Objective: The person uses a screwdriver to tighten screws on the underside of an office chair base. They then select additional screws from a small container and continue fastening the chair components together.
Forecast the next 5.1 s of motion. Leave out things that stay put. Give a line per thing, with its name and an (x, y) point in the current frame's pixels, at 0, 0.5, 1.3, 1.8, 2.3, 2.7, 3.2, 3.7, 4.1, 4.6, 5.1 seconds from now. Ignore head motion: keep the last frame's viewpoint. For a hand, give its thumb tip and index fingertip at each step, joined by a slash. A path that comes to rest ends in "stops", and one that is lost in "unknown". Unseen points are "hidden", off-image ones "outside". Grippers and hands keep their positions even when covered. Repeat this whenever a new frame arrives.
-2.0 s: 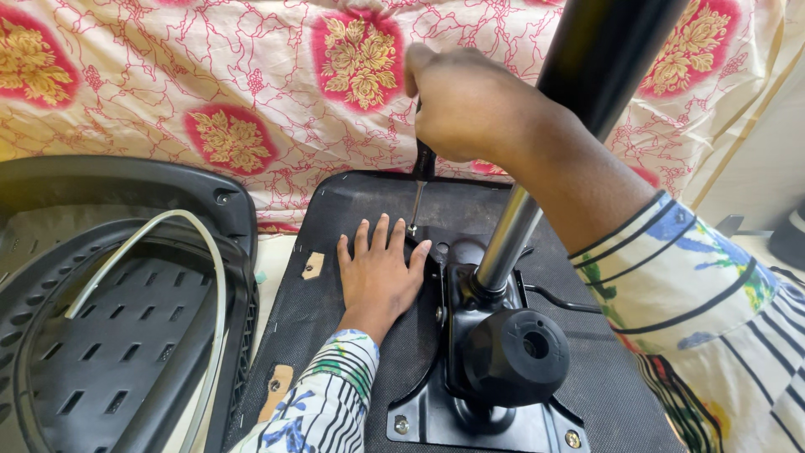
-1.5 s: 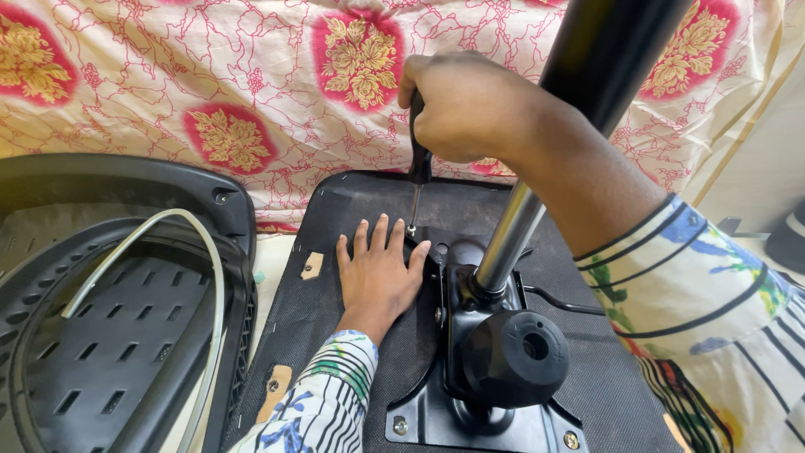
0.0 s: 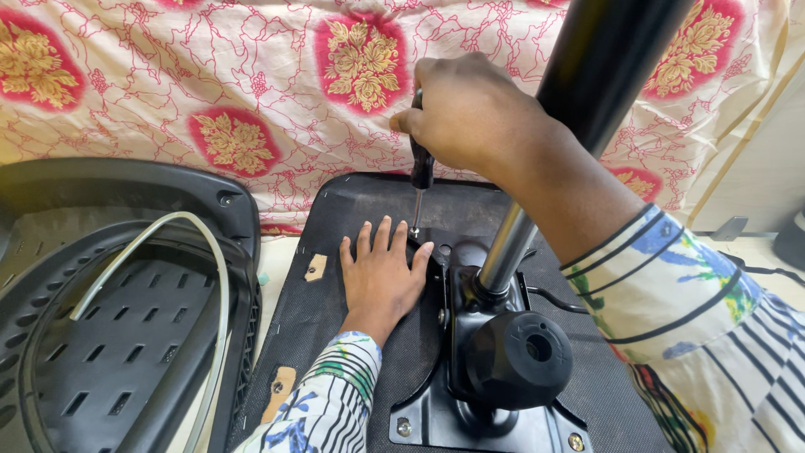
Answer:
right hand: (400, 126)/(434, 98) (396, 122)/(445, 92) (433, 128)/(408, 95) (432, 126)/(403, 91) (404, 124)/(419, 95) (411, 133)/(436, 99) (434, 140)/(428, 95) (423, 139)/(435, 86) (405, 138)/(453, 119) (425, 140)/(423, 112) (429, 140)/(414, 99)

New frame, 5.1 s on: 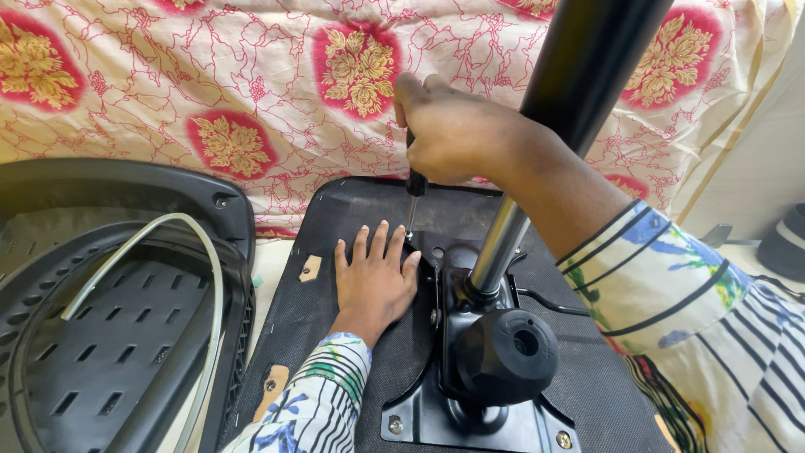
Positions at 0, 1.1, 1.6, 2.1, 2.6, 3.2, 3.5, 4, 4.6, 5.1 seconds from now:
black-handled screwdriver: (416, 179) (415, 180) (427, 180) (426, 176) (422, 178) (418, 178) (420, 176) (422, 173) (414, 163) (424, 158)
right hand: (426, 146)/(412, 107) (415, 145)/(411, 96) (408, 141)/(444, 130) (411, 149)/(442, 106) (404, 152)/(423, 103) (418, 136)/(429, 98) (395, 131)/(428, 98) (416, 129)/(434, 74) (417, 121)/(419, 109) (431, 118)/(453, 102)

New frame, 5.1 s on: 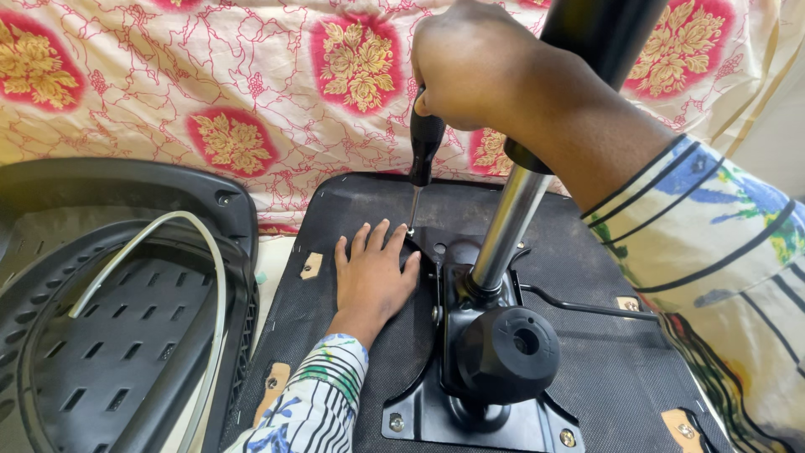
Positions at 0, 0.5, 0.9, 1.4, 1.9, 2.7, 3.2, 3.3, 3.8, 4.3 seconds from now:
black-handled screwdriver: (424, 151) (425, 154) (426, 182) (407, 161) (380, 155) (343, 206) (354, 206) (342, 199) (331, 199) (327, 185)
left hand: (416, 256)/(401, 226) (416, 255)/(400, 225) (424, 235)/(416, 233) (422, 232)/(413, 237) (418, 224)/(406, 222) (350, 185)/(332, 185) (366, 192)/(346, 190) (348, 180)/(328, 180) (326, 181)/(308, 188) (342, 165)/(319, 167)
right hand: (429, 110)/(452, 93) (404, 105)/(438, 96) (428, 184)/(435, 149) (423, 155)/(436, 128) (384, 164)/(401, 126) (407, 156)/(456, 107) (409, 158)/(454, 108) (409, 159)/(455, 109) (403, 168)/(450, 112) (397, 169)/(445, 112)

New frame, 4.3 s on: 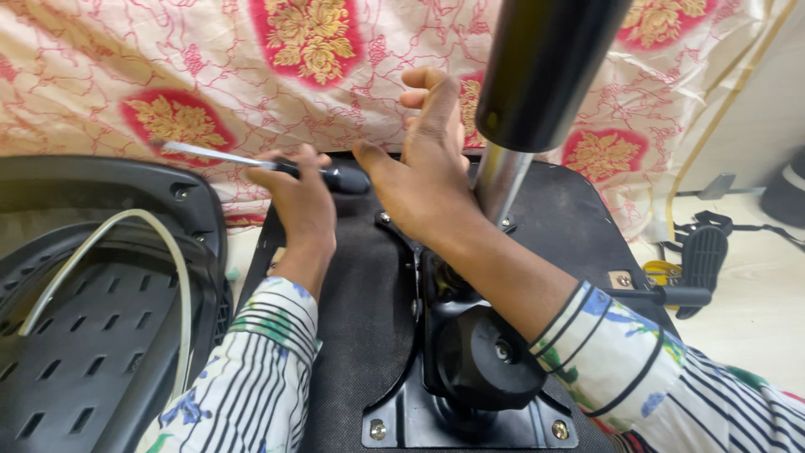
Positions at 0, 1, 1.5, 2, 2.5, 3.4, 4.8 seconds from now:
black-handled screwdriver: (289, 169) (424, 119) (388, 142) (384, 128) (389, 123) (289, 172) (399, 121)
left hand: (304, 144)/(278, 148) (429, 208)/(382, 142) (398, 214)/(394, 200) (396, 205)/(388, 210) (400, 213)/(387, 214) (261, 160)/(281, 156) (394, 219)/(384, 220)
right hand: (360, 149)/(411, 77) (397, 107)/(388, 115) (361, 139)/(373, 142) (382, 132)/(373, 132) (380, 127)/(374, 124) (338, 181)/(324, 179) (382, 115)/(420, 55)

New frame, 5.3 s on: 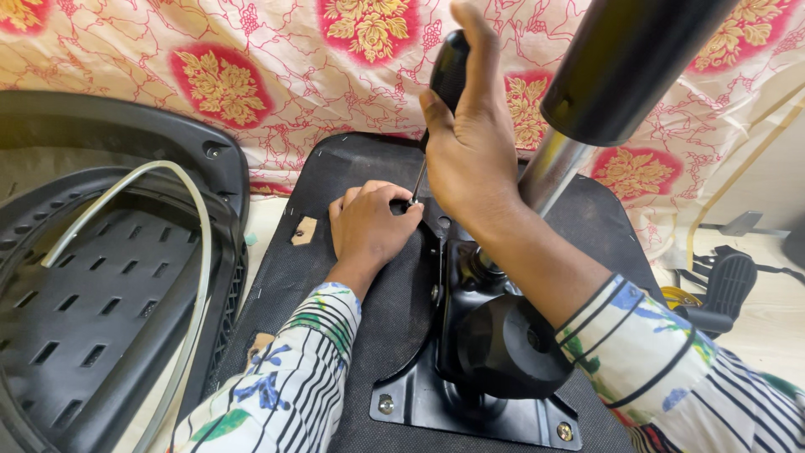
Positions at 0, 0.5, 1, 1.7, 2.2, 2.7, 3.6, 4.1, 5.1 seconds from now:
black-handled screwdriver: (440, 103) (408, 124) (439, 125) (435, 130) (438, 118) (437, 121) (435, 117) (442, 117) (429, 112)
left hand: (420, 208)/(409, 201) (420, 210)/(406, 203) (419, 211)/(408, 203) (419, 211)/(408, 200) (430, 215)/(393, 181) (432, 218)/(394, 181) (432, 223)/(400, 187) stops
right hand: (426, 83)/(457, 11) (393, 52)/(403, 29) (451, 76)/(443, 34) (421, 76)/(436, 26) (457, 72)/(462, 55) (433, 51)/(470, 41) (466, 63)/(454, 44) (433, 55)/(474, 35) (454, 60)/(433, 28)

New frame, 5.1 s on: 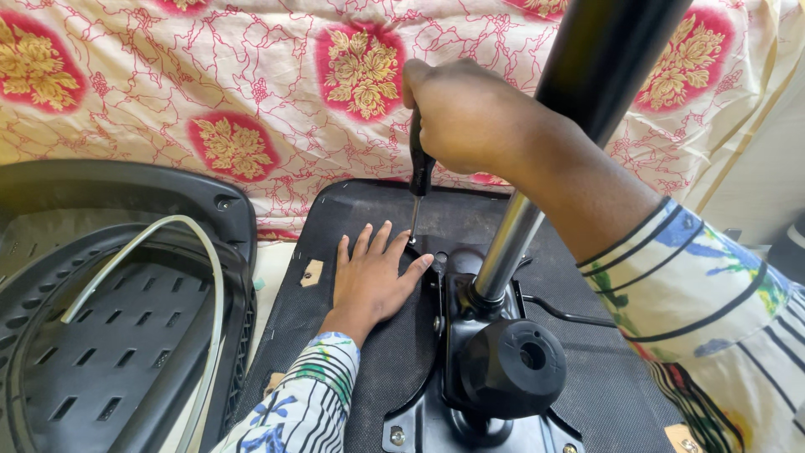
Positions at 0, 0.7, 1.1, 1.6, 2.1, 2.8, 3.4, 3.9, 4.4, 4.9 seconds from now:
right hand: (440, 122)/(421, 97) (456, 127)/(422, 95) (463, 126)/(469, 125) (416, 110)/(420, 84) (438, 125)/(424, 110) (444, 129)/(439, 111) (465, 130)/(465, 129) (446, 122)/(427, 103) (423, 117)/(458, 101) (460, 129)/(454, 126)

